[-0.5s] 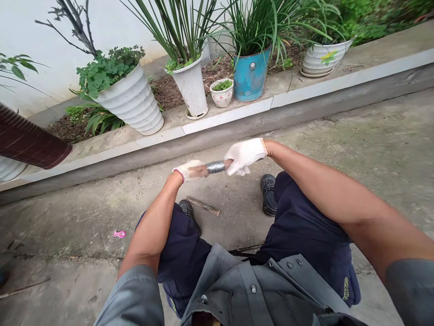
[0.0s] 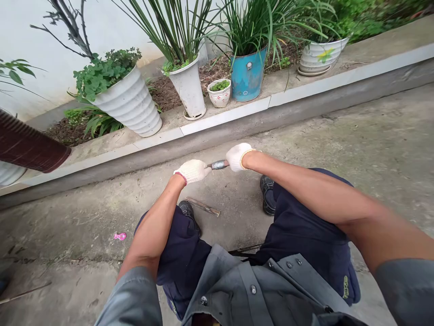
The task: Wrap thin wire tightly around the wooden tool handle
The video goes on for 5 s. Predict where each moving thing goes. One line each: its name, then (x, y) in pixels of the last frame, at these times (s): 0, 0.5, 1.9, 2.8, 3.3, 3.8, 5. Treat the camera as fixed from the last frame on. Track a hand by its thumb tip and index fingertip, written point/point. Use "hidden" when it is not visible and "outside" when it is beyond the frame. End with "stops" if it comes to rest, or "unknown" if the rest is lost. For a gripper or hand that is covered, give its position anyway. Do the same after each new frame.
wooden handle wrapped with wire: (218, 165) (210, 154) (219, 176) (211, 153) (221, 162) (213, 163) (218, 171)
right hand: (235, 173)/(233, 170) (220, 165)/(226, 162) (233, 185)/(237, 179) (220, 168)/(227, 164) (237, 166)/(237, 163) (224, 176)/(230, 170) (230, 183)/(234, 176)

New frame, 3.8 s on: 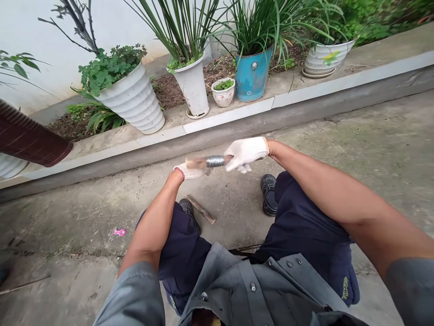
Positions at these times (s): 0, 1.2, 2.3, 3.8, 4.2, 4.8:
wooden handle wrapped with wire: (216, 161) (220, 169) (221, 175) (219, 151) (219, 171) (217, 148)
right hand: (227, 174)/(232, 169) (232, 181)/(236, 175) (235, 184)/(240, 177) (229, 160)/(234, 157) (231, 181)/(236, 175) (227, 157)/(233, 154)

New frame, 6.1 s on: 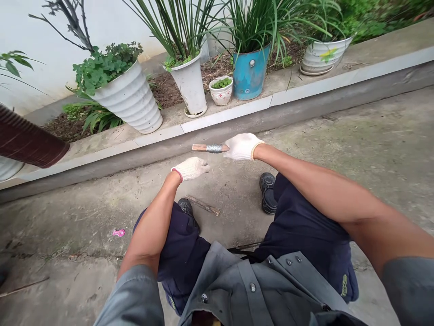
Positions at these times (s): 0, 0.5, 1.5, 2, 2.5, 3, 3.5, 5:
wooden handle wrapped with wire: (214, 149) (213, 152) (220, 148) (214, 151) (224, 173) (213, 150) (224, 180) (222, 180)
right hand: (223, 155)/(229, 152) (223, 168)/(231, 162) (230, 156)/(235, 152) (221, 164)/(228, 160) (239, 178)/(241, 173) (221, 164)/(228, 161) (240, 187)/(243, 180) (238, 187)/(240, 180)

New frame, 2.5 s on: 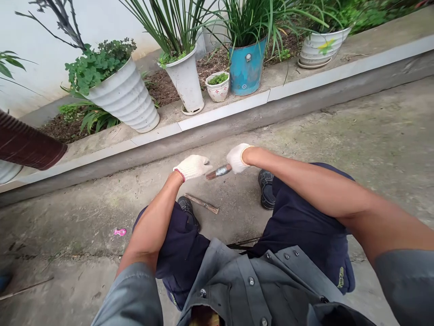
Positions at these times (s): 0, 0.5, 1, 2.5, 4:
wooden handle wrapped with wire: (222, 170) (210, 148) (221, 178) (219, 178) (219, 161)
right hand: (237, 175)/(238, 170) (217, 162)/(225, 158) (237, 184)/(240, 177) (235, 184)/(238, 177) (234, 168)/(231, 166)

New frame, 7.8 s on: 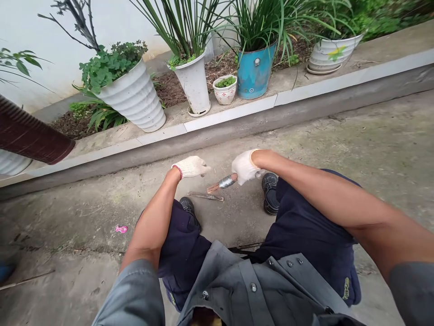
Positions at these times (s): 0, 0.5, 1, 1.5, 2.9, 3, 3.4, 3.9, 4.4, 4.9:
wooden handle wrapped with wire: (227, 182) (215, 153) (213, 152) (223, 168) (224, 174) (221, 167) (211, 149) (222, 183) (221, 156) (213, 149)
right hand: (243, 186)/(245, 181) (226, 161)/(231, 159) (219, 168)/(229, 162) (238, 173)/(237, 169) (240, 177)/(241, 173) (236, 170)/(236, 167) (219, 162)/(226, 160) (239, 190)/(242, 184) (234, 162)/(236, 159) (217, 165)/(227, 161)

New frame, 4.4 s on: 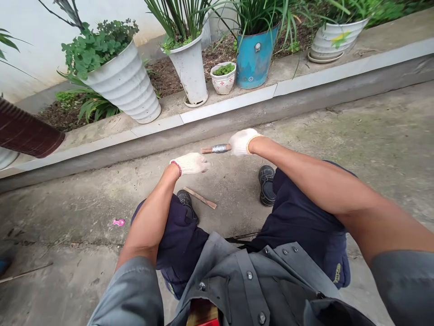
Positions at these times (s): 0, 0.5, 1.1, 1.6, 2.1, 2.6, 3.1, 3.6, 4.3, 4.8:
wooden handle wrapped with wire: (219, 149) (211, 140) (224, 168) (211, 137) (216, 148) (224, 158) (212, 137) (220, 169) (210, 144) (221, 170)
left hand: (209, 168)/(203, 174) (206, 164)/(201, 169) (206, 164)/(199, 170) (209, 165)/(203, 172) (202, 161)/(198, 165) (205, 155)/(201, 164) (206, 163)/(198, 170) (207, 161)/(199, 168) (205, 159)/(199, 165) (205, 157)/(198, 164)
right hand: (232, 154)/(234, 151) (215, 157)/(225, 153) (241, 171)/(242, 167) (219, 150)/(225, 149) (224, 166)/(228, 161) (240, 161)/(239, 158) (220, 150)/(227, 148) (236, 173)/(241, 169) (219, 157)/(224, 153) (237, 177)/(242, 171)

